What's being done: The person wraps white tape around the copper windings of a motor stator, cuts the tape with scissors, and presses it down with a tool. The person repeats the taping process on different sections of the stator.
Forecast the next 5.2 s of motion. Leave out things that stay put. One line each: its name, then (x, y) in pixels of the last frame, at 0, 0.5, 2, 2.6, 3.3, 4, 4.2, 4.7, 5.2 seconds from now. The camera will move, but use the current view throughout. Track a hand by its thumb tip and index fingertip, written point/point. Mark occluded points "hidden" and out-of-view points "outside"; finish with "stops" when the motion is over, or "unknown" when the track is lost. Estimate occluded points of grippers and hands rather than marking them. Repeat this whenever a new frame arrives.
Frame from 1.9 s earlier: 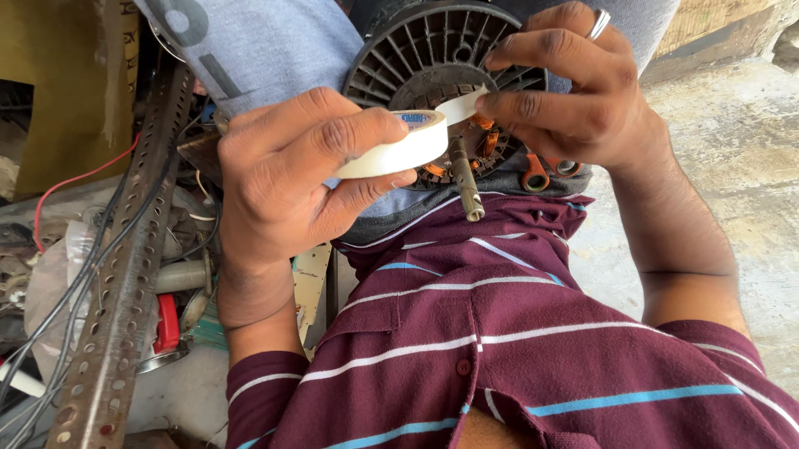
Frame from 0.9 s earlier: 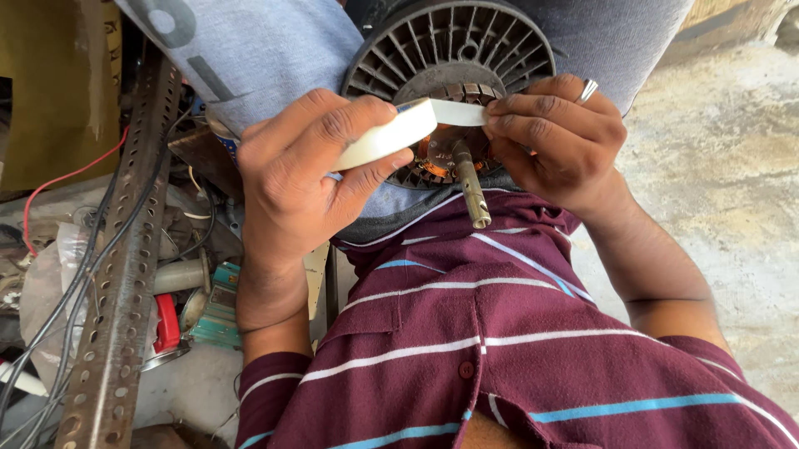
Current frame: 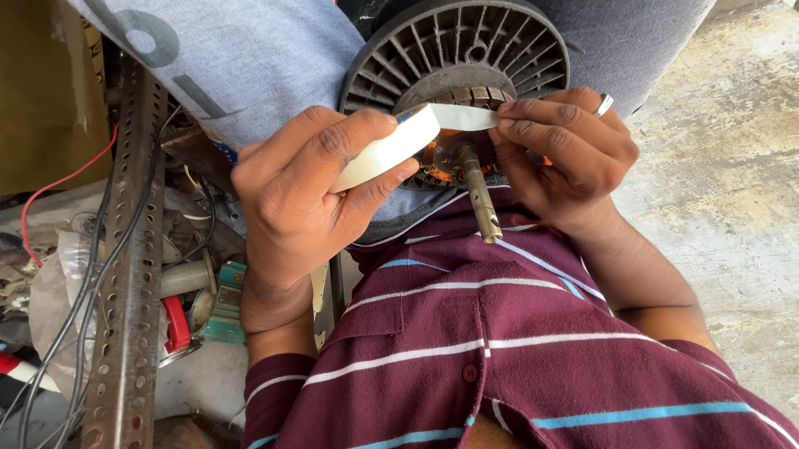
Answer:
left hand: (419, 157)/(387, 111) (420, 164)/(385, 121) (423, 168)/(385, 124) (423, 170)/(387, 126) (422, 172)/(385, 130) (428, 169)/(388, 123) (429, 168)/(391, 124) (428, 167)/(393, 126) (419, 166)/(384, 126)
right hand: (489, 120)/(505, 126) (493, 116)/(509, 122) (490, 122)/(503, 128) (491, 129)/(503, 131) (497, 123)/(512, 125) (505, 110)/(520, 126) (503, 117)/(517, 131) (504, 118)/(513, 126) (518, 123)/(524, 122)

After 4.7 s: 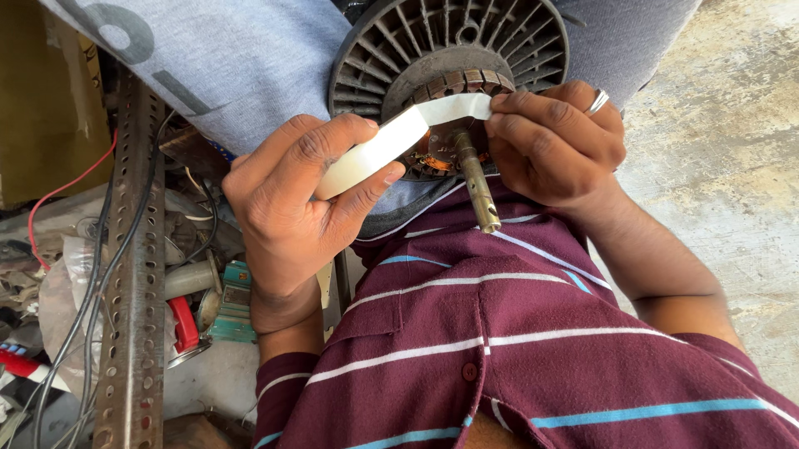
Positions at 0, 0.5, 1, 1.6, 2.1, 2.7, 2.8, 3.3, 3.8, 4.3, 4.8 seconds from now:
roll of white tape: (373, 152) (366, 153) (359, 165) (358, 160) (351, 161) (346, 159) (345, 160) (344, 162) (337, 177) (332, 175) (322, 179)
motor stator with black ribbed housing: (452, 87) (446, 89) (438, 98) (436, 100) (429, 99) (425, 104) (425, 105) (421, 103) (405, 109) (385, 109) (382, 107)
left hand: (406, 160)/(366, 120) (398, 160)/(358, 120) (394, 172)/(352, 130) (392, 168)/(353, 127) (369, 166)/(346, 131) (355, 154)/(329, 127) (354, 149)/(328, 121) (350, 147)/(330, 128) (344, 171)/(331, 146) (345, 178)/(330, 154) (338, 188)/(318, 160)
right hand: (487, 107)/(496, 115) (501, 111)/(506, 110) (464, 119)/(469, 111) (459, 121)/(466, 112) (459, 122)/(461, 111) (458, 124)/(455, 111) (454, 122)/(448, 112) (453, 125)/(437, 114) (436, 124)/(422, 116) (407, 132)/(393, 122) (402, 124)/(390, 118)

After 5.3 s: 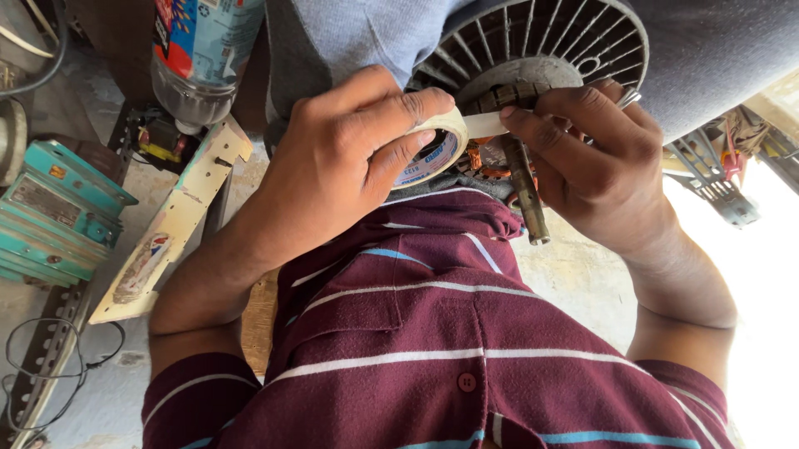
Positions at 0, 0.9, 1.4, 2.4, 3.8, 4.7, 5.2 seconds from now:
roll of white tape: (422, 145) (432, 134) (433, 108) (411, 137) (398, 137) (390, 143) (384, 152)
motor stator with black ribbed housing: (517, 95) (534, 101) (528, 103) (517, 87) (499, 75) (490, 70) (494, 70)
left hand: (431, 133)/(445, 104) (444, 128)/(455, 82) (445, 100)/(438, 22) (416, 135)/(393, 98) (393, 143)/(378, 101) (390, 149)/(377, 105) (385, 154)/(375, 110)
right hand: (518, 130)/(512, 117) (521, 219)/(518, 207) (577, 153)/(567, 152) (531, 105)/(529, 99) (494, 112)/(495, 108) (482, 103)/(473, 96) (511, 125)/(486, 134)

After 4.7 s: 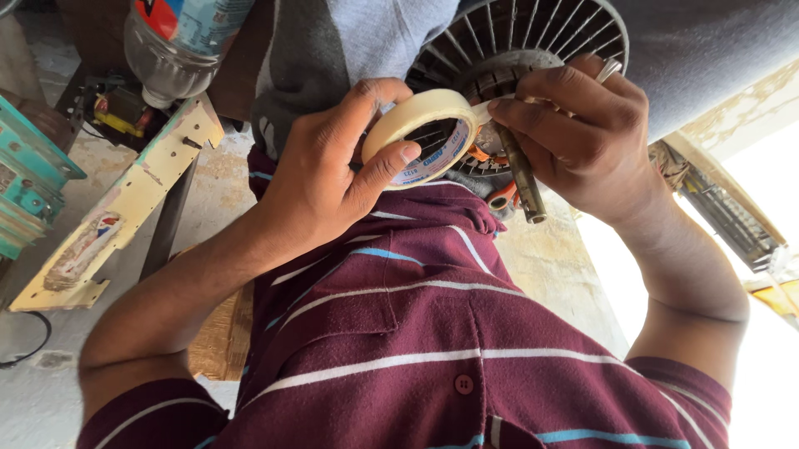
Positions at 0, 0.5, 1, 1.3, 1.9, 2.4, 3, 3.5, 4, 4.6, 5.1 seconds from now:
roll of white tape: (419, 138) (410, 147) (445, 133) (470, 108) (467, 105) (455, 115) (439, 122) (439, 121) (437, 130) (432, 136) (437, 120)
motor stator with black ribbed housing: (512, 85) (515, 85) (531, 110) (533, 113) (535, 102) (536, 101) (527, 102) stops
left hand: (419, 144)/(410, 100) (412, 149)/(405, 105) (442, 132)/(432, 77) (468, 97)/(461, 47) (465, 106)/(460, 54) (437, 110)/(448, 66) (426, 115)/(427, 76) (420, 115)/(426, 75) (415, 122)/(424, 83) (409, 127)/(431, 104) (424, 128)/(427, 101)
right hand: (499, 114)/(497, 105) (522, 138)/(503, 143) (511, 207)/(519, 196) (545, 172)/(550, 169) (536, 126)/(554, 120) (532, 116)/(544, 111) (544, 134)/(550, 119) (556, 120)/(546, 123) (534, 109)/(535, 111) (538, 118)/(543, 118) (530, 119)/(535, 117)

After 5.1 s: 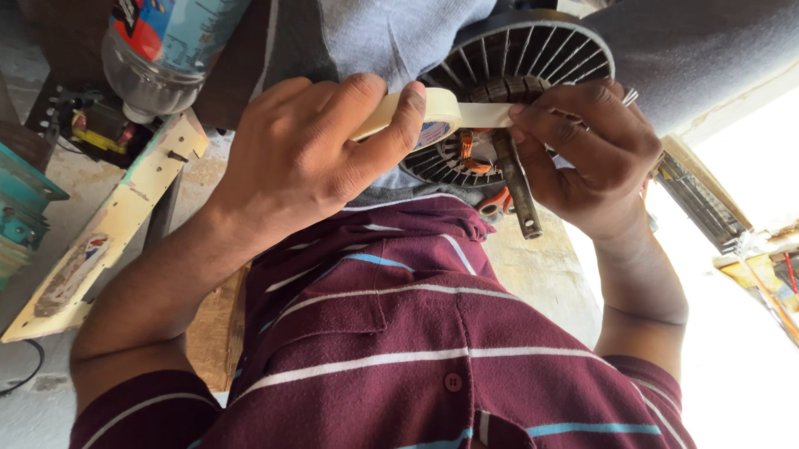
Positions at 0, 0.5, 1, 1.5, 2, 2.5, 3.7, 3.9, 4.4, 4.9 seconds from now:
roll of white tape: (418, 120) (417, 143) (413, 153) (412, 153) (407, 165) (402, 157) (392, 127) (386, 132) (388, 130) (385, 146)
motor stator with black ribbed housing: (507, 95) (508, 94) (499, 91) (498, 95) (490, 95) (510, 105) (500, 98) (497, 96) (499, 91) (503, 89)
left hand: (405, 128)/(408, 100) (379, 136)/(406, 112) (389, 153)/(400, 119) (384, 152)/(398, 121) (406, 162)/(393, 130) (403, 146)/(400, 111) (395, 127)/(376, 83) (393, 134)/(377, 87) (388, 137)/(379, 88) (387, 145)/(381, 100)
right hand: (512, 117)/(517, 116) (508, 114)/(518, 111) (502, 116)/(492, 112) (491, 130)/(488, 119) (485, 124)/(486, 106) (502, 200)/(509, 185) (517, 107)/(511, 108) (522, 107)/(511, 110) (503, 106)/(497, 109) (490, 116)/(485, 110)

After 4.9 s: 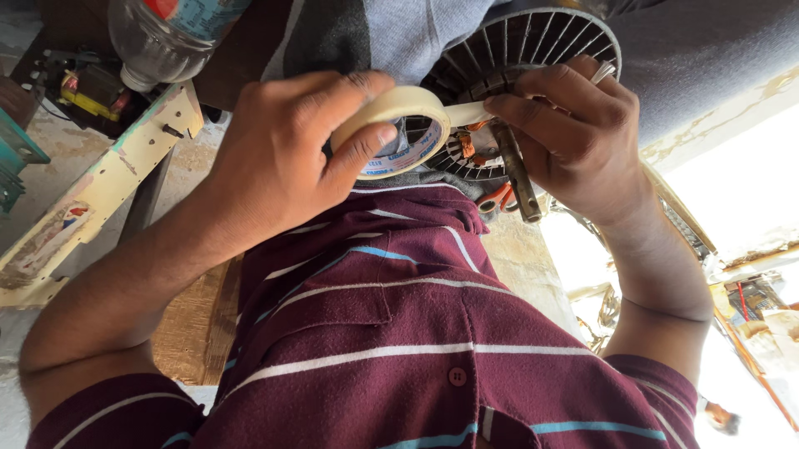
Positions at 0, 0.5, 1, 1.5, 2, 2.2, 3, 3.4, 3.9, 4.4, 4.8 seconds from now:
roll of white tape: (392, 132) (394, 139) (397, 129) (409, 106) (407, 120) (400, 136) (395, 152) (393, 153) (415, 131) (438, 105) (421, 108)
motor stator with black ribbed housing: (509, 86) (510, 83) (510, 95) (515, 95) (514, 95) (512, 93) (506, 87) (506, 86) (508, 106) (521, 103) (522, 96)
left hand: (393, 132)/(391, 85) (394, 139)/(389, 97) (394, 130)/(386, 86) (414, 104)/(406, 51) (416, 112)/(406, 66) (403, 126)/(399, 86) (401, 152)/(393, 118) (397, 151)/(391, 115) (417, 129)/(411, 71) (433, 101)/(417, 58) (410, 107)/(405, 58)
right hand: (495, 112)/(491, 105) (499, 116)/(493, 108) (498, 182)/(495, 178) (546, 165)/(539, 160) (505, 109)/(513, 103) (505, 105)/(508, 105) (502, 103)/(505, 102) (509, 125)/(508, 112) (489, 186)/(495, 179) (540, 119)/(535, 114) (522, 107)/(526, 104)

